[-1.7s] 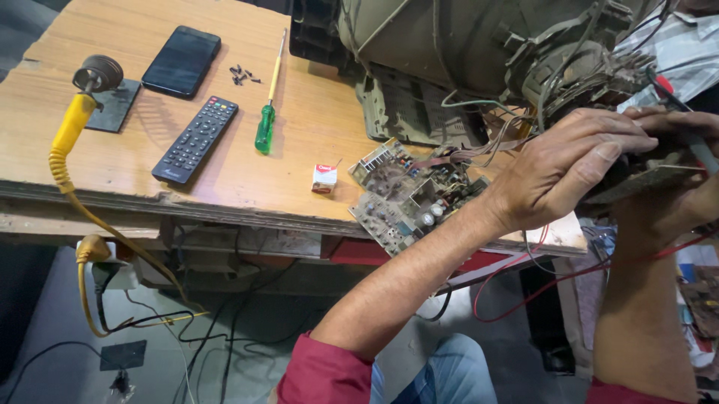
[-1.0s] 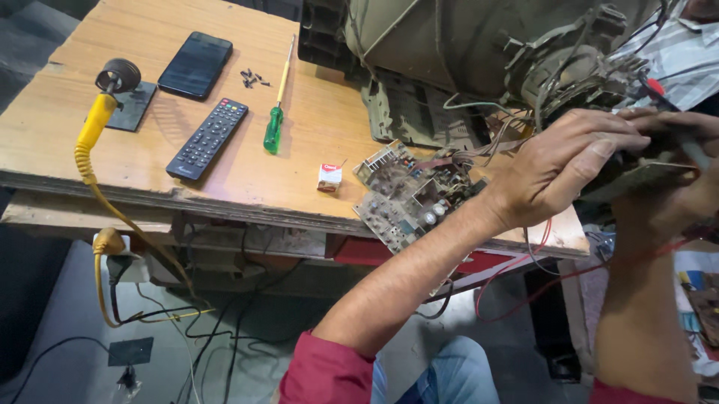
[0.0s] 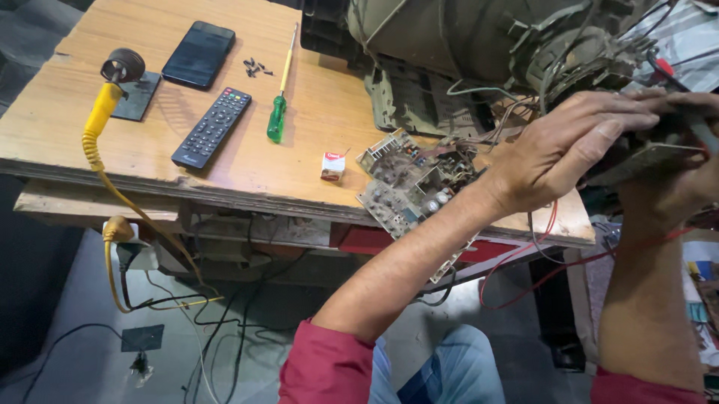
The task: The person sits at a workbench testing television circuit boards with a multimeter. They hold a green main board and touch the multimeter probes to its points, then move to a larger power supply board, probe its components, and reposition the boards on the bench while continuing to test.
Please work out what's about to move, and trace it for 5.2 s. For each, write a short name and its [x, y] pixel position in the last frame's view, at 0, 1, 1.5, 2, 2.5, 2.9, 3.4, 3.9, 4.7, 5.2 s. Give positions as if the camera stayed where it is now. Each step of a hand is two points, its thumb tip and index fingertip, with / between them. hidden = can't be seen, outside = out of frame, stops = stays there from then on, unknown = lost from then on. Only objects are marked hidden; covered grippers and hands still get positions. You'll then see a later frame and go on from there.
grey multimeter probe with red lead: [691, 114] [698, 110] [636, 180] [596, 223] [561, 204] [558, 202] [554, 196] [562, 187] [557, 186] [556, 188]
left hand: [605, 134]/[638, 124] [516, 126]/[543, 112] [352, 169]/[339, 137] [330, 149]/[326, 137] [320, 145]/[319, 128] [322, 145]/[319, 127] [323, 146]/[319, 124] [322, 147]/[318, 123] [324, 147]/[320, 131] [326, 146]/[322, 129]
right hand: [710, 134]/[670, 117] outside/[678, 114] [695, 202]/[664, 187] [591, 183]/[592, 177] [544, 177]/[538, 170] [538, 178]/[534, 170] [536, 176]/[534, 167] [540, 172]/[532, 172] [542, 179]/[534, 191] [543, 179]/[529, 189]

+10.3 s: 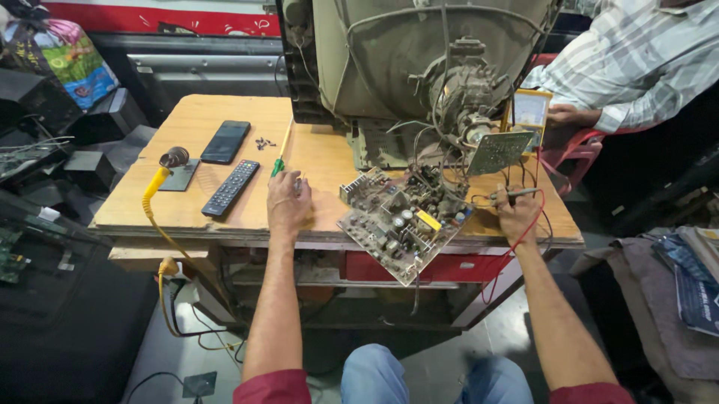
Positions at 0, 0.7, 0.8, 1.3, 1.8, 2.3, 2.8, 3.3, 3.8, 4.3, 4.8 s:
grey multimeter probe with red lead: [518, 193] [516, 191] [517, 191] [521, 190] [514, 191] hidden hidden hidden [505, 200] stops
small red and white box: [298, 185] [299, 184] [302, 186] [307, 187] [313, 191] [308, 187] [302, 184] [302, 191] stops
left hand: [305, 180]/[298, 173] [303, 180]/[296, 171] [305, 180]/[297, 172] [304, 179]/[296, 170] [306, 181]/[295, 170] [309, 185]/[298, 176] [304, 176]/[296, 166] [279, 256]/[274, 246] [206, 275]/[175, 275] [192, 280]/[178, 265] [192, 285]/[186, 260]
right hand: [497, 183]/[498, 197] [496, 184]/[499, 196] [496, 184]/[499, 195] [495, 186]/[496, 190] [495, 184]/[500, 186] [488, 190]/[490, 188] [495, 203]/[494, 199] [491, 200]/[489, 194] [502, 208]/[504, 202] [500, 213]/[500, 191] [501, 216]/[503, 194]

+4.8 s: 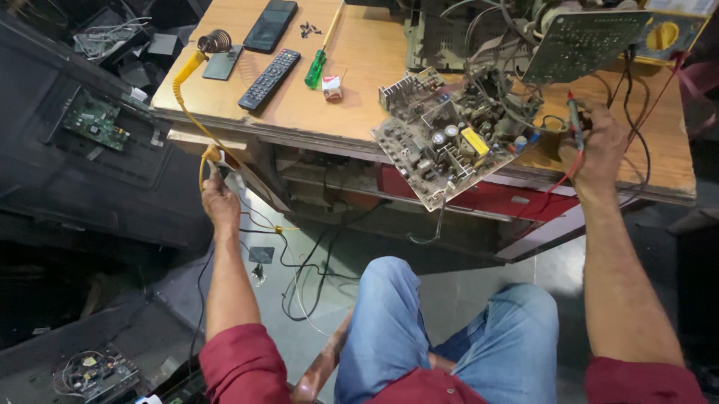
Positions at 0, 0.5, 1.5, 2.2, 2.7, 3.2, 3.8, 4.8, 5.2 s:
grey multimeter probe with red lead: [575, 121] [575, 121] [581, 122] [581, 126] [597, 139] [604, 132] [619, 133] [613, 131] [600, 130]
black power plug with cord: [219, 173] [255, 205] [450, 298] hidden hidden hidden hidden hidden hidden
left hand: [218, 170]/[211, 146] [258, 205]/[258, 191] [448, 316]/[455, 299] [348, 226]/[341, 215] [355, 225]/[349, 218] [363, 225]/[358, 217] [416, 138]/[439, 121] [472, 114]/[474, 108] [494, 155]/[468, 134]
right hand: [566, 141]/[578, 112] [570, 139]/[579, 115] [579, 131]/[578, 113] [572, 135]/[573, 108] [585, 141]/[582, 131] [595, 136]/[595, 113] [637, 110]/[617, 102] [628, 105]/[617, 103] [587, 118]/[598, 102]

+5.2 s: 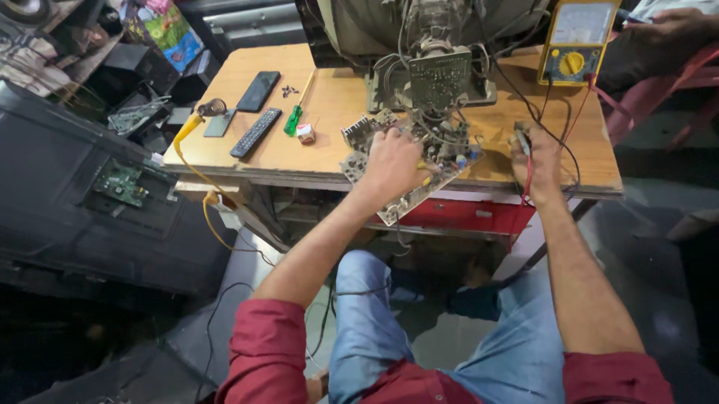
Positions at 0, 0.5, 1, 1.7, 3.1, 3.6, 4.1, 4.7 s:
large television circuit board with green underside: [407, 167] [405, 164] [387, 196] [361, 223] [428, 129] [433, 131] [428, 131] [418, 132]
grey multimeter probe with red lead: [522, 141] [513, 143] [506, 150] [506, 150] hidden hidden hidden hidden
left hand: [434, 171]/[412, 157] [428, 176]/[412, 160] [413, 202]/[394, 186] [347, 216]/[353, 217] [365, 131]/[384, 129] [377, 127]/[388, 122] [347, 113]/[370, 124] [336, 114]/[368, 130]
right hand: [511, 133]/[517, 120] [512, 144]/[507, 123] [519, 149]/[519, 131] [429, 224]/[415, 218] [492, 89]/[485, 91] [482, 81]/[483, 79] [483, 84]/[480, 80] [477, 94]/[482, 93]

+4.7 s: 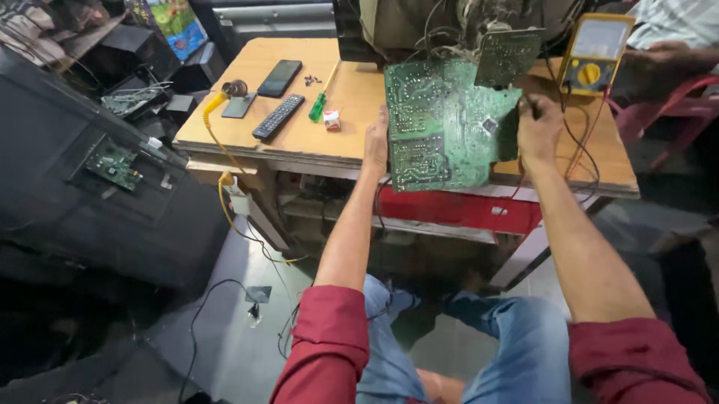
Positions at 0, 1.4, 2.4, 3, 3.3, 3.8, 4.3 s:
left hand: [382, 95]/[407, 116] [382, 98]/[400, 118] [383, 99]/[394, 123] [382, 102]/[394, 123] [382, 101]/[392, 124] [373, 101]/[383, 106] [316, 92]/[326, 118]
right hand: [519, 86]/[523, 86] [504, 118]/[508, 119] [495, 122]/[503, 126] [501, 120]/[508, 125] [530, 120]/[530, 125] [539, 118]/[534, 119] [538, 120]/[536, 117]

